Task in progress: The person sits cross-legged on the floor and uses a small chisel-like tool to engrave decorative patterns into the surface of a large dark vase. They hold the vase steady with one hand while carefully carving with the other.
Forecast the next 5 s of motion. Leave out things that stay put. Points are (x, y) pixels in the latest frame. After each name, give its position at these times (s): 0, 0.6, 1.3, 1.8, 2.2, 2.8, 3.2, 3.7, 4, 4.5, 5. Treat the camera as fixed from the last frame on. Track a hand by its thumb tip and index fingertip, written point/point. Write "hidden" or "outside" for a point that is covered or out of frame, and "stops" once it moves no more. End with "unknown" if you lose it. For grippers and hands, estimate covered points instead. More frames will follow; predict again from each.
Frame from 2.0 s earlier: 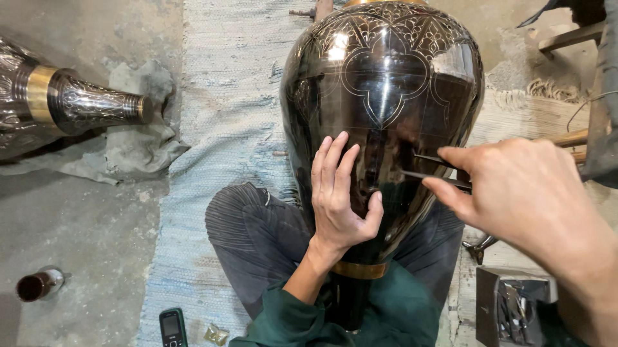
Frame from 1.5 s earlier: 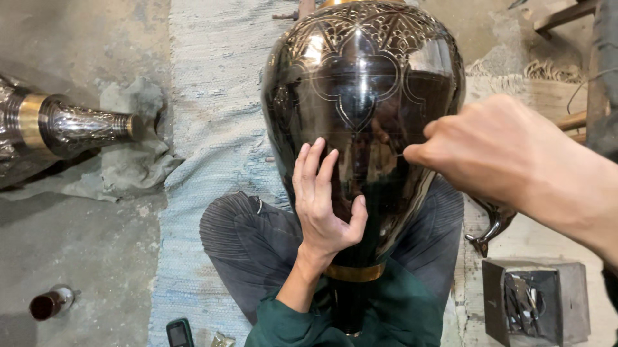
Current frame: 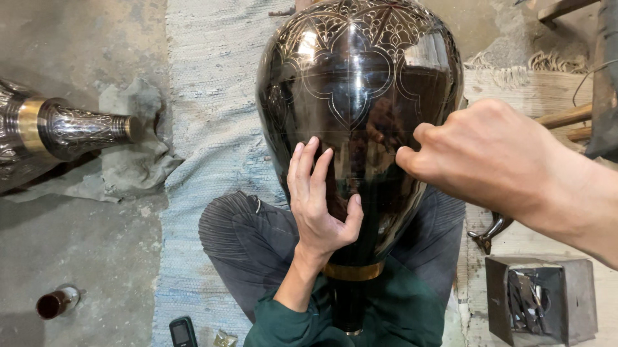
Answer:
dark metal divider compass: hidden (401, 157) (401, 262) (401, 263) (402, 263) (412, 251) (407, 242) (431, 204) (430, 204) (431, 204) (439, 210)
left hand: (353, 196)/(327, 150) (353, 195)/(326, 150) (337, 237)/(363, 252) (354, 231)/(360, 250) (361, 226)/(356, 250) (374, 210)/(366, 234) (375, 208)/(378, 208) (386, 185)/(345, 145) stops
right hand: (434, 158)/(416, 150) (449, 179)/(422, 152) (382, 255)/(379, 254) (382, 250)/(381, 250) (383, 252)/(383, 247) (393, 241)/(398, 235) (403, 231)/(409, 217) (420, 210)/(431, 183) (420, 209)/(429, 180) (422, 209)/(430, 179) (432, 206)/(443, 190)

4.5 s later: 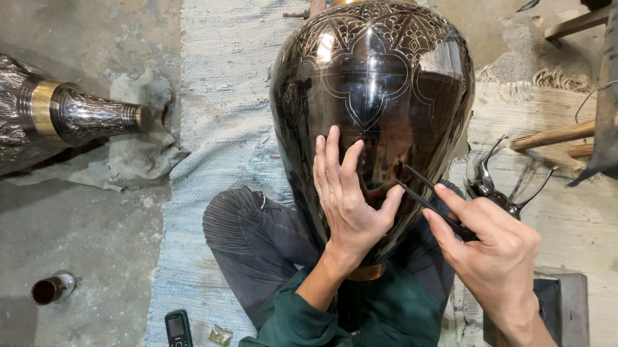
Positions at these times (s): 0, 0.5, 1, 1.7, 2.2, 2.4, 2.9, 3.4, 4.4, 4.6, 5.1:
dark metal divider compass: (441, 207) (448, 213) (442, 209) (433, 189) (433, 187) (432, 188) (421, 183) (399, 163) (398, 164) (399, 164) (432, 176)
right hand: (431, 211)/(441, 182) (442, 209)/(454, 193) (434, 213)/(443, 186) (422, 204)/(428, 172) (423, 203)/(433, 167) (417, 202)/(429, 165) (418, 202)/(431, 173) (403, 176)/(424, 183) (403, 176)/(424, 181) (405, 176)/(431, 191) (428, 193)/(447, 172)

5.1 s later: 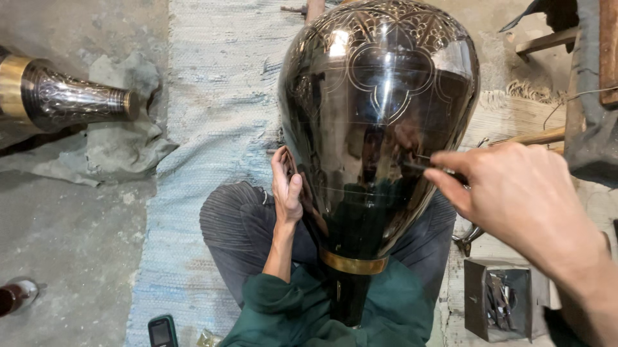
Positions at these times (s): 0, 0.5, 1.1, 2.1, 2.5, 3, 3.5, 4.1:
large dark engraved vase: (374, 133) (366, 138) (365, 137) (363, 134) (363, 132) (363, 135) (360, 139) (383, 133)
dark metal divider compass: (436, 169) (422, 159) (421, 157) hidden hidden (461, 100) (467, 103) (453, 194)
left hand: (297, 175)/(283, 146) (291, 180)/(278, 148) (289, 179)/(274, 148) (289, 177)/(275, 145) (289, 176)/(274, 144) (299, 161)/(272, 120) (263, 150)/(280, 138) (402, 189)/(361, 125)
right hand: (435, 184)/(449, 165) (465, 164)/(432, 157) (453, 162)/(452, 160) (443, 150)/(444, 147) (446, 143)/(440, 144) (454, 101)/(441, 106) (485, 97)/(454, 105) (448, 199)/(461, 172)

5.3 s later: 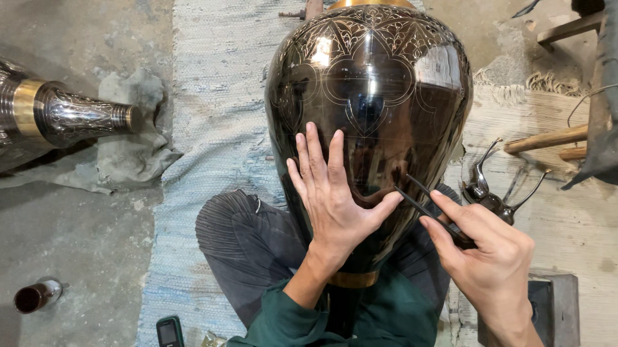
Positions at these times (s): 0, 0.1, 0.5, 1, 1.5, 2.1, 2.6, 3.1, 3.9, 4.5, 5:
dark metal divider compass: (438, 214) (438, 214) (438, 214) (435, 214) (429, 197) (425, 195) (410, 176) (401, 169) (428, 184) (412, 166) (410, 166)
left hand: (398, 195)/(335, 132) (398, 195)/(335, 132) (397, 196)/(334, 132) (397, 196)/(333, 133) (398, 193)/(330, 134) (396, 193)/(329, 133) (376, 203)/(313, 142) (291, 176)/(282, 151) (288, 175)/(282, 148) (278, 178)/(278, 149) (279, 177)/(277, 148)
right hand: (427, 218)/(438, 189) (428, 219)/(438, 189) (428, 219)/(437, 191) (425, 218)/(435, 189) (418, 212)/(424, 178) (419, 213)/(424, 175) (414, 189)/(433, 186) (415, 182)/(423, 184) (419, 198)/(433, 175) (454, 174)/(421, 161) (443, 171)/(424, 159)

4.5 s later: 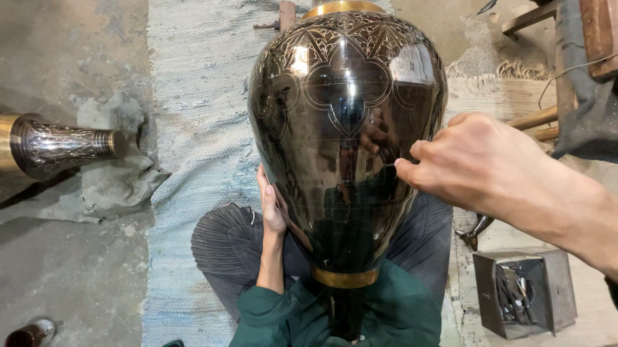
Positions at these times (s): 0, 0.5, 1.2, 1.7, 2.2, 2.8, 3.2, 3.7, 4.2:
dark metal divider compass: (397, 163) (395, 163) (512, 123) (441, 86) (453, 77) (442, 203) stops
left hand: (268, 187)/(266, 158) (269, 186)/(265, 157) (268, 183)/(257, 152) (270, 181)/(250, 145) (248, 171)/(267, 160) (385, 198)/(331, 143) (397, 192)/(337, 130) stops
right hand: (437, 166)/(406, 157) (427, 165)/(408, 155) (475, 141)/(474, 104) (436, 85)/(416, 98) (443, 77)/(434, 83) (427, 213)/(446, 176) (423, 213)/(437, 184) (428, 211)/(437, 183) (430, 212)/(437, 184)

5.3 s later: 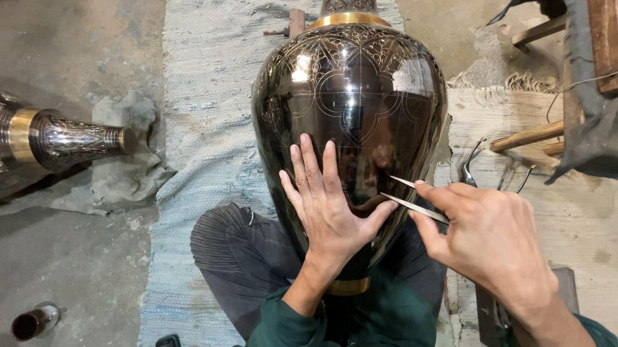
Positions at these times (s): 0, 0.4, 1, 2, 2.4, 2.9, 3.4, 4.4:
large dark engraved vase: (349, 153) (344, 153) (352, 150) (346, 152) (341, 150) (341, 150) (338, 148) (335, 155)
dark metal divider compass: (420, 200) (390, 183) (383, 178) (420, 188) (400, 171) (409, 173) (393, 171) (430, 117)
left hand: (394, 203)/(326, 143) (323, 200)/(262, 150) (276, 191)/(269, 159) (267, 192)/(264, 160) (260, 191)/(260, 160) (260, 191)/(258, 159) (261, 190)/(260, 159) (267, 185)/(245, 142)
right hand: (415, 215)/(418, 186) (400, 197)/(408, 188) (393, 190)/(397, 179) (424, 203)/(415, 178) (426, 175)/(395, 167) (430, 174)/(400, 165) (420, 173)/(397, 163) (418, 120)/(402, 122)

